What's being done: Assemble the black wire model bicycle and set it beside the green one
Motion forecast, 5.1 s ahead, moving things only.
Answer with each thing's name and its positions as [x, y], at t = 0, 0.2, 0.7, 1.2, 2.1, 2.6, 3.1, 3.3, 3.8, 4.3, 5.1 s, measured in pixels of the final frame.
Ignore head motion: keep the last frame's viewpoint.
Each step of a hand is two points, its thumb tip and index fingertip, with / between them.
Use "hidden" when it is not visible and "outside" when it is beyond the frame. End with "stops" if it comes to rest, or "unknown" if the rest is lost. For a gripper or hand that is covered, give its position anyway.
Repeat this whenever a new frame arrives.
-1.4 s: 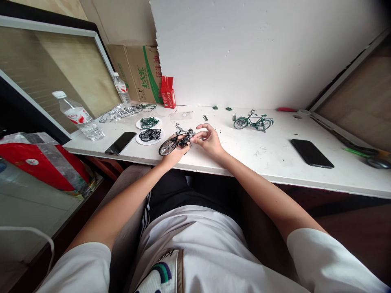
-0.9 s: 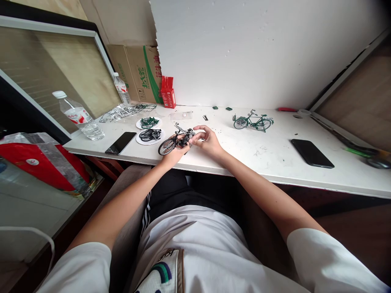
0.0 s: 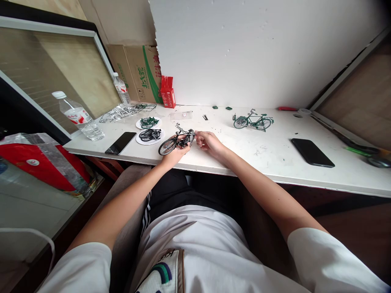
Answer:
black wire model bicycle: [177, 141] [177, 141] [177, 141] [179, 142] [184, 147] [185, 149] [178, 145] [177, 143] [182, 147] stops
right hand: [194, 132]/[200, 141] [194, 133]/[200, 141] [195, 131]/[197, 137] [194, 131]/[199, 137] [195, 130]/[198, 140] [195, 129]/[201, 140] [195, 134]/[194, 135] [197, 130]/[192, 133] [194, 139]/[191, 132] [194, 138]/[192, 134] [194, 137]/[191, 131]

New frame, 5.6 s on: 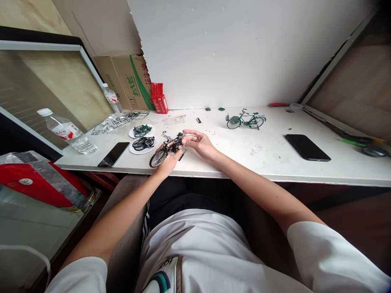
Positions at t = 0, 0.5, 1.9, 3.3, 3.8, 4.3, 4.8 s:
black wire model bicycle: [169, 148] [166, 147] [165, 147] [167, 142] [162, 139] [147, 134] [152, 137]
left hand: [180, 147]/[180, 141] [181, 145]/[179, 140] [182, 145]/[180, 142] [181, 146]/[175, 140] [175, 142]/[170, 140] [161, 136]/[156, 133] [167, 140]/[162, 138]
right hand: [183, 141]/[183, 132] [183, 140]/[190, 131] [182, 140]/[184, 135] [183, 139]/[186, 135] [197, 133]/[197, 134] [217, 155]/[217, 152] [214, 152]/[215, 150]

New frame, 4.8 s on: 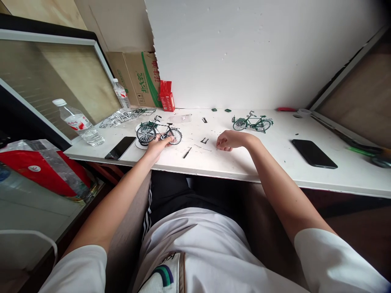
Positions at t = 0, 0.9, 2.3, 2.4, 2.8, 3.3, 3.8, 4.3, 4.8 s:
black wire model bicycle: [159, 133] [163, 137] [169, 137] stops
left hand: [174, 137]/[168, 134] [177, 141]/[171, 137] [183, 139]/[177, 137] [183, 140]/[177, 137] [183, 141]/[178, 138] [184, 141]/[181, 139] [185, 141]/[181, 138] [184, 140]/[180, 138] [182, 139]/[177, 138]
right hand: [219, 152]/[220, 150] [195, 133]/[193, 134] [186, 137]/[187, 140] [186, 138]/[186, 141] [185, 140]/[186, 143] [186, 140]/[187, 142] [186, 140]/[187, 142] [188, 138]/[188, 143] [192, 141]/[185, 140]

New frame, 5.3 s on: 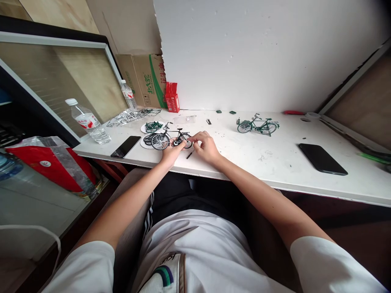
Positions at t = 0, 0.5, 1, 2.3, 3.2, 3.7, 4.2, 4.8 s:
left hand: [185, 140]/[179, 138] [187, 140]/[180, 138] [186, 140]/[180, 139] [187, 141]/[182, 139] [188, 143]/[185, 140] stops

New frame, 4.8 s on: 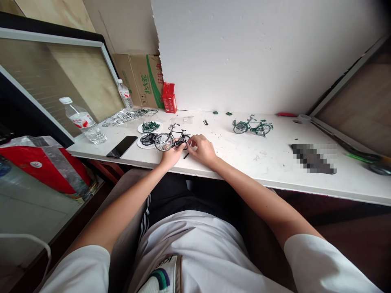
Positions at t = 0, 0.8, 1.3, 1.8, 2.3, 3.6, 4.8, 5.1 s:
left hand: [187, 143]/[184, 140] [182, 140]/[178, 138] [180, 135]/[176, 138] stops
right hand: [189, 146]/[188, 145] [200, 138]/[197, 140] [191, 150]/[188, 148] [188, 141]/[189, 147] [186, 144]/[189, 149] [205, 138]/[199, 136] [193, 142]/[185, 142] [192, 142]/[186, 142]

